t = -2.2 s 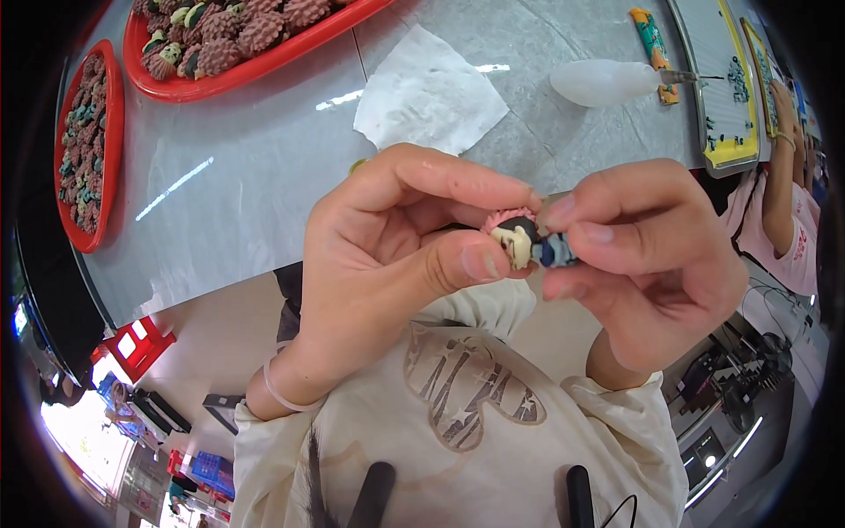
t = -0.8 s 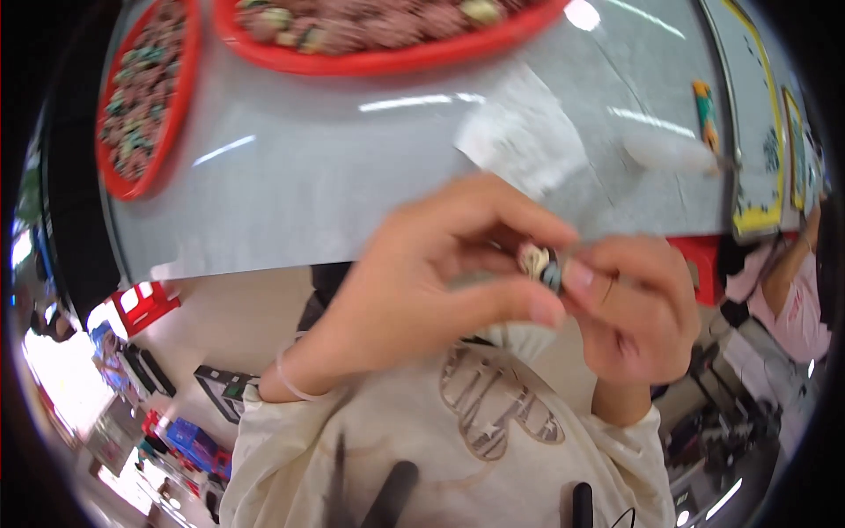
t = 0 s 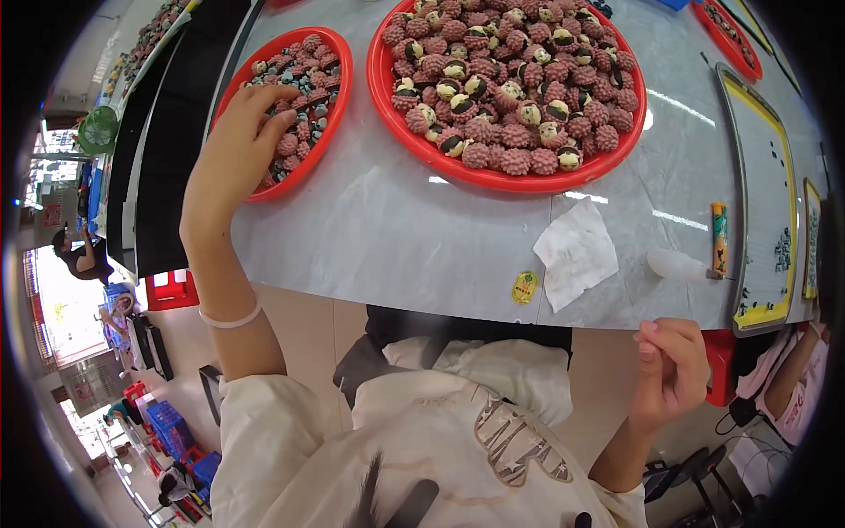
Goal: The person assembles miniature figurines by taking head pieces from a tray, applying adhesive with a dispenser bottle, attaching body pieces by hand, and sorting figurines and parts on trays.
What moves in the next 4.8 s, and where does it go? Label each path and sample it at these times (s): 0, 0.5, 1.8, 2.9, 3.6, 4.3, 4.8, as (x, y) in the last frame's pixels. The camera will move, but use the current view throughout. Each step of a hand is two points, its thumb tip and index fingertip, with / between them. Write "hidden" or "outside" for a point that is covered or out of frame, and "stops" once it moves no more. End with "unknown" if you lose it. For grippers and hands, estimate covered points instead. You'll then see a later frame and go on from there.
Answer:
translucent glue bottle with needle tip: (677, 267) (677, 267) (698, 334) (694, 273) stops
pink-capped figurine head: hidden hidden (591, 321) (598, 329) (594, 327) (622, 342) (608, 358)
blue figurine body: hidden hidden hidden hidden (745, 305) (667, 357) (621, 361)
left hand: (282, 107)/(288, 93) (464, 60)/(470, 44) (597, 336)/(588, 287) (602, 339)/(600, 303) (595, 335)/(590, 306) (627, 353)/(613, 307) (603, 385)/(594, 340)
right hand: (644, 340)/(653, 326) (682, 333)/(690, 320) (722, 370)/(716, 290) (679, 282)/(709, 265) (751, 308)/(754, 292) (677, 374)/(681, 338) (616, 366)/(644, 363)

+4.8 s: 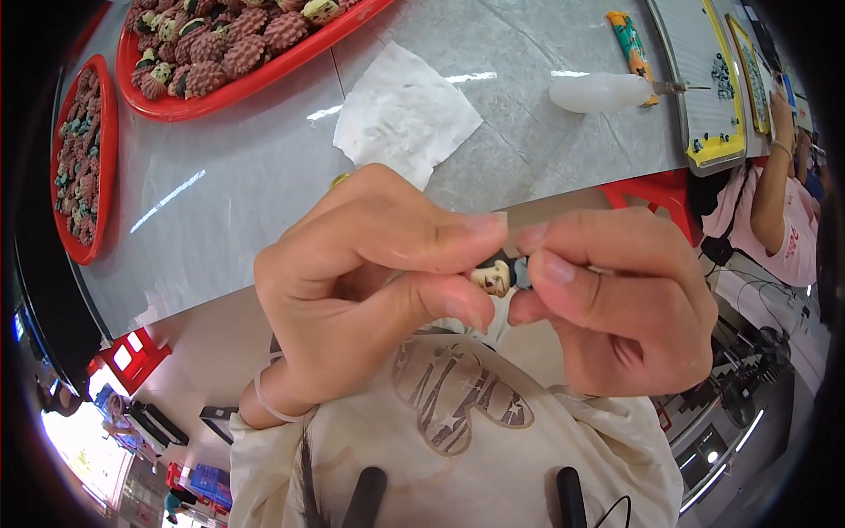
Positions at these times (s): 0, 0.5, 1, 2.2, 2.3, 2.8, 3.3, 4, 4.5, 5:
translucent glue bottle with needle tip: (601, 92) (601, 92) (601, 92) (654, 172) (660, 212) (715, 213) (587, 71) stops
pink-capped figurine head: (492, 276) (79, 155) hidden hidden hidden hidden hidden hidden hidden hidden
blue figurine body: (523, 272) (88, 145) hidden hidden hidden hidden hidden hidden hidden hidden
pink-capped figurine head: hidden hidden hidden (399, 231) (405, 231) (410, 222) (423, 215) (446, 225) (471, 252) (459, 269)
blue figurine body: hidden hidden hidden hidden hidden hidden hidden (716, 163) (577, 245) (503, 269)
left hand: (495, 330)/(462, 249) (81, 160)/(89, 105) (209, 5)/outside (394, 260)/(384, 167) (404, 265)/(396, 168) (410, 249)/(396, 168) (417, 238)/(400, 181) (441, 244)/(423, 174) (472, 287)/(449, 190) (456, 329)/(435, 238)
right hand: (523, 275)/(563, 272) (591, 334)/(615, 218) (681, 175)/(679, 143) (742, 240)/(647, 99) (724, 317)/(671, 128) (753, 299)/(738, 156) (581, 106)/(618, 62) (749, 186)/(724, 151) (612, 273)/(601, 181) (476, 307)/(540, 272)

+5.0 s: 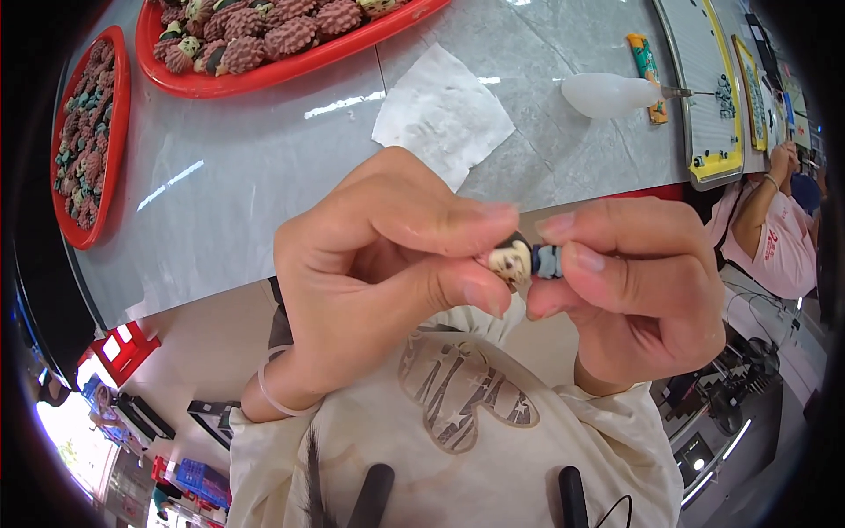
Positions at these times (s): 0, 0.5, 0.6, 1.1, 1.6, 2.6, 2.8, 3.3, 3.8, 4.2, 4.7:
translucent glue bottle with needle tip: (611, 95) (611, 95) (611, 95) (611, 95) (686, 150) (722, 189) (625, 94) (591, 95) stops
pink-capped figurine head: (510, 260) (121, 128) hidden hidden hidden hidden hidden hidden hidden hidden hidden
blue figurine body: (547, 261) (90, 156) hidden hidden hidden hidden hidden hidden hidden hidden hidden
pink-capped figurine head: hidden hidden hidden hidden (429, 178) (474, 213) (479, 221) (465, 199) (508, 223) (546, 238) (530, 250)
blue figurine body: hidden hidden hidden hidden hidden hidden hidden (686, 154) (706, 186) (614, 241) (559, 256)
left hand: (510, 315)/(483, 232) (59, 186)/(110, 86) (61, 152)/(65, 115) outside (433, 203)/(424, 136) (481, 262)/(466, 175) (482, 257)/(467, 188) (472, 216)/(439, 166) (515, 249)/(485, 176) (563, 270)/(521, 185) (538, 286)/(506, 215)
right hand: (517, 297)/(583, 264) (617, 374)/(633, 236) (718, 303)/(704, 185) (698, 147)/(695, 114) (715, 202)/(666, 105) (746, 240)/(719, 147) (610, 129)/(662, 100) (704, 167)/(706, 151) (718, 202)/(709, 161) (637, 270)/(636, 202) (553, 269)/(606, 244)

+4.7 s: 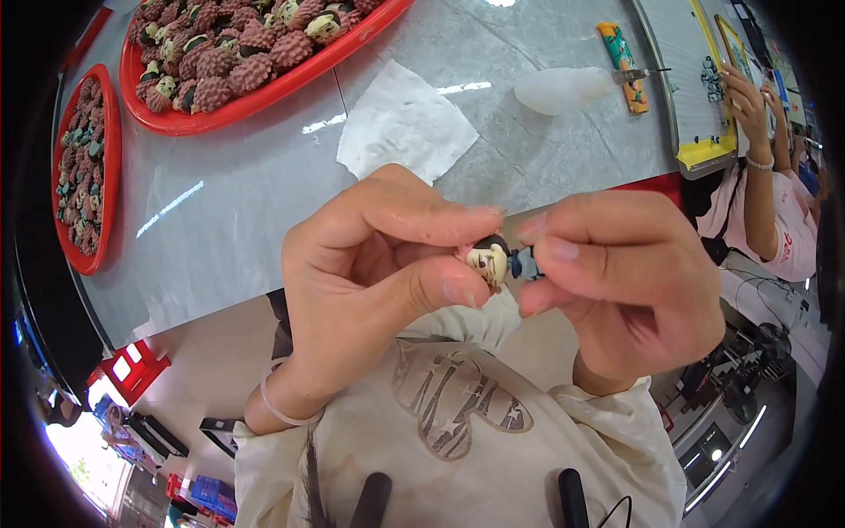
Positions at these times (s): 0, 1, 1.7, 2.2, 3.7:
left hand: (491, 299)/(467, 226) (71, 215)/(65, 194) (72, 172)/(58, 142) (77, 166)/(72, 141) (78, 171)/(72, 146)
right hand: (520, 279)/(565, 251) (679, 109)/(676, 91) (679, 106)/(676, 88) (723, 80)/(721, 70) (731, 106)/(731, 97)

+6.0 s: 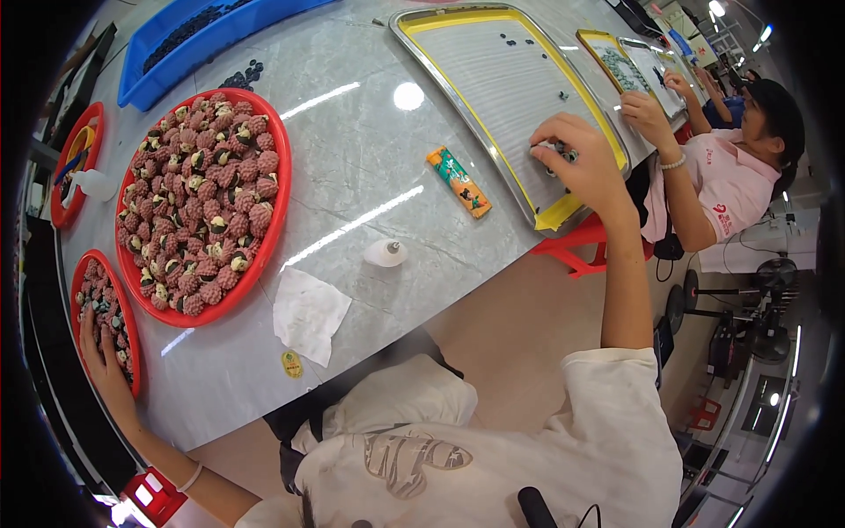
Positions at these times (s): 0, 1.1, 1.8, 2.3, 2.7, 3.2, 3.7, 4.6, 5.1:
right hand: (549, 146)/(546, 136) (537, 135)/(546, 132) (579, 199)/(583, 191) (587, 193)/(584, 184) (588, 186)/(589, 179) (582, 53)/(584, 50) (552, 49)/(547, 42) (526, 36)/(517, 30) (509, 43)/(506, 38)

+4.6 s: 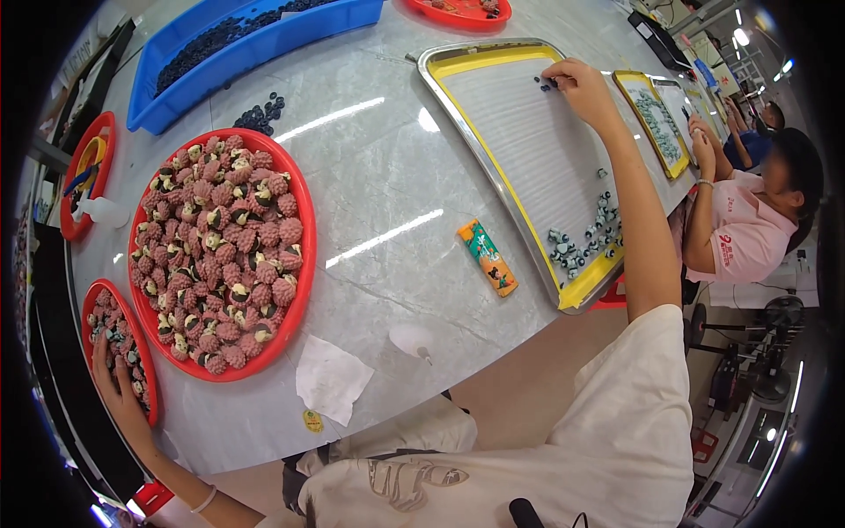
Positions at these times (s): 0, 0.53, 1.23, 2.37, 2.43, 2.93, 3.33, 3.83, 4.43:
few small dark blue parts: (547, 84) (545, 82) (555, 89) (649, 88) (657, 93) hidden hidden hidden hidden
right hand: (560, 77)/(551, 69) (542, 85)/(540, 79) (554, 81)/(550, 76) (646, 74)/(647, 74) (654, 77)/(655, 78) (688, 116)/(691, 109) (690, 124)/(685, 113) (725, 145)/(710, 137) (720, 134)/(713, 138)

